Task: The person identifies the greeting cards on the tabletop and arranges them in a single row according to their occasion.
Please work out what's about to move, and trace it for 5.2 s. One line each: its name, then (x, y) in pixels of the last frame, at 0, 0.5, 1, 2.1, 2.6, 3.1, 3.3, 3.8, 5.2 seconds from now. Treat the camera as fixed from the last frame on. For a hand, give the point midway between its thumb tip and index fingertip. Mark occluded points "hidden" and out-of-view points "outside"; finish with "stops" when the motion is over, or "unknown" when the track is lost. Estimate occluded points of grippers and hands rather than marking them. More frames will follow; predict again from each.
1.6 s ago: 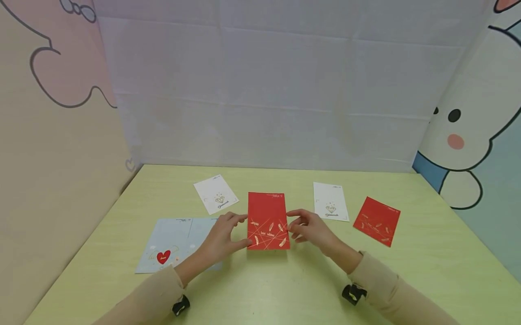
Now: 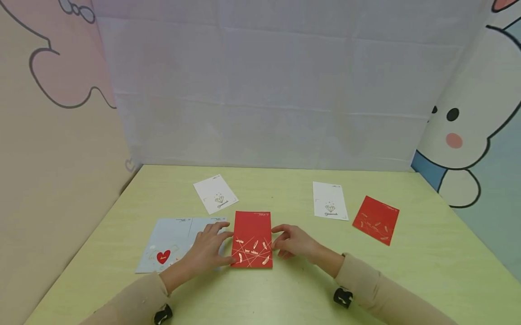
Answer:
left hand: (234, 248) (233, 251) (233, 253) (234, 250) (243, 236) (265, 222) (273, 219) (295, 218) (345, 225)
right hand: (270, 239) (267, 241) (266, 241) (267, 238) (284, 223) (319, 207) (333, 203) (362, 199) (408, 213)

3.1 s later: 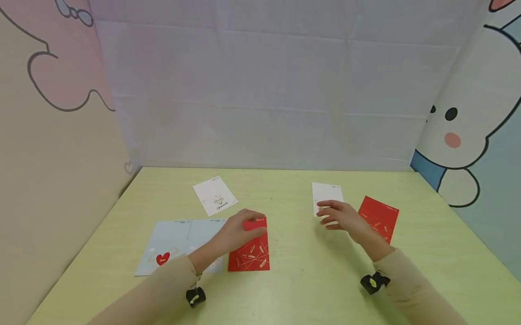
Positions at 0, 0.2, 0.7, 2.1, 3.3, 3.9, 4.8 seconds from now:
left hand: (264, 224) (273, 220) (294, 219) (345, 226) (356, 224) (355, 224) (357, 228)
right hand: (319, 208) (332, 204) (361, 199) (407, 213) (405, 217) (397, 221) (384, 225)

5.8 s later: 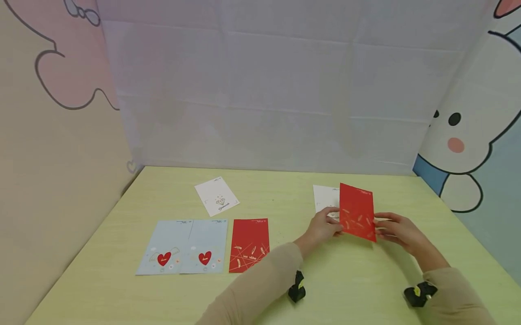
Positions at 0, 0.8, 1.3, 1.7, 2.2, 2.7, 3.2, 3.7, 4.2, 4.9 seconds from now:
red greeting card with gold pattern: (357, 212) (340, 212) (324, 213) (312, 219) (302, 224) (298, 232) (294, 238) (291, 242) stops
left hand: (342, 218) (323, 216) (306, 216) (292, 214) (282, 215) (278, 221) (275, 231) (273, 236) stops
right hand: (374, 218) (358, 213) (341, 213) (328, 218) (318, 221) (314, 222) (310, 230) (305, 233) (303, 234) (302, 237)

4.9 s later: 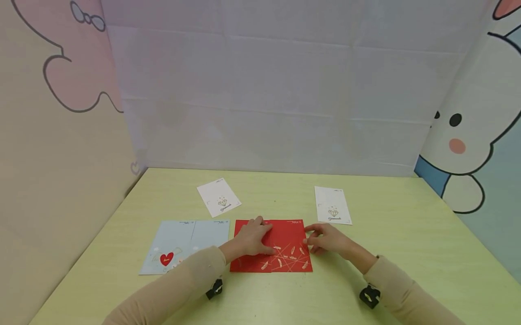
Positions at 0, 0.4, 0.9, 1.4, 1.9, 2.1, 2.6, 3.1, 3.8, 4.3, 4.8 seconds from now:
left hand: (273, 240) (273, 240) (286, 218) (297, 201) (308, 201) (313, 201) (321, 204) stops
right hand: (303, 237) (305, 234) (337, 205) (355, 196) (362, 200) (364, 201) (360, 203) (355, 203) stops

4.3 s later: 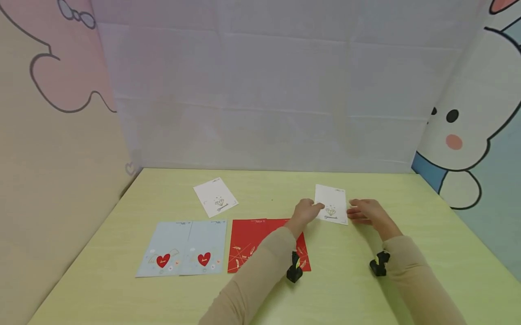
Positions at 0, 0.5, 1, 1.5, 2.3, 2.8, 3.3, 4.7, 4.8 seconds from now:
white greeting card with gold diamond: (331, 204) (330, 204) (330, 203) (332, 202) (336, 206) (337, 214) (342, 223) (339, 240) (339, 240)
left hand: (316, 204) (319, 206) (315, 204) (319, 206) (319, 206) (320, 213) (326, 227) (319, 248) (319, 249)
right hand: (352, 202) (350, 203) (349, 203) (347, 205) (349, 205) (352, 211) (355, 220) (352, 238) (352, 239)

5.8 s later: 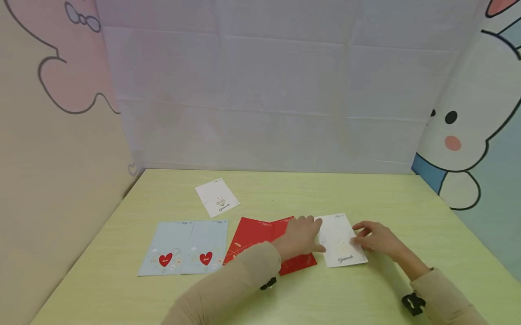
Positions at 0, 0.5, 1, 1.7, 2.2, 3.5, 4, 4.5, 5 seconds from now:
left hand: (321, 238) (297, 231) (258, 241) (249, 250) (249, 252) (250, 248) (223, 200) (198, 194) (198, 194)
right hand: (351, 236) (349, 231) (324, 228) (292, 250) (292, 254) (295, 247) (306, 205) (288, 187) (270, 184)

